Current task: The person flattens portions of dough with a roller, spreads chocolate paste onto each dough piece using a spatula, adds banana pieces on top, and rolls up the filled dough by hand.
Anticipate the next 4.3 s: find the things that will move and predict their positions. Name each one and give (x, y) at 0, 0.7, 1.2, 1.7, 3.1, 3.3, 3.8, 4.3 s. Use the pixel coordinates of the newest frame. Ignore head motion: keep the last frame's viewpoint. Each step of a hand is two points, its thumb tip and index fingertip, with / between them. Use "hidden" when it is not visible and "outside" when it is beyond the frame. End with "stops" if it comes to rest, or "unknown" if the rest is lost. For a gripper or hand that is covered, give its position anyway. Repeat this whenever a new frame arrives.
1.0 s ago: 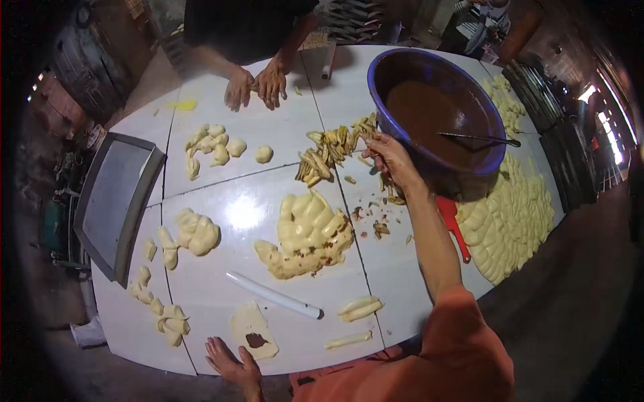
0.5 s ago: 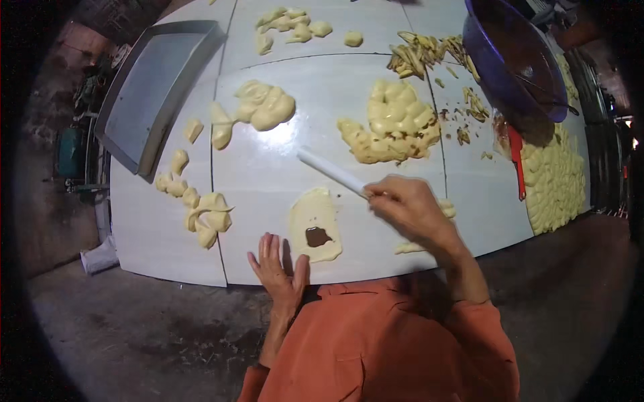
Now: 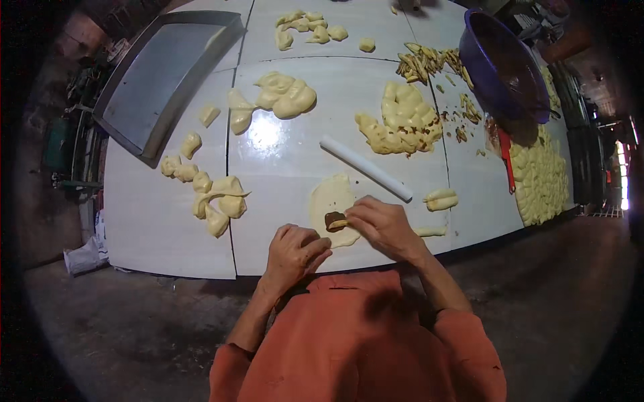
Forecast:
flattened dough piece with chocolate filling: (333, 209) (334, 209) (334, 203) (335, 199) (332, 187) (329, 183) (330, 177) (423, 217)
left hand: (328, 250)/(327, 241) (331, 246)/(332, 238) (312, 222)/(314, 210) (330, 222)/(327, 214) (318, 201)/(319, 189) (315, 189)/(313, 176) (318, 187)/(315, 174) (404, 220)/(406, 210)
right hand: (353, 218)/(353, 206) (357, 239)/(356, 227) (361, 213)/(356, 205) (351, 211)/(354, 207) (349, 193)/(344, 175) (346, 182)/(344, 166) (348, 180)/(343, 167) (436, 221)/(434, 210)

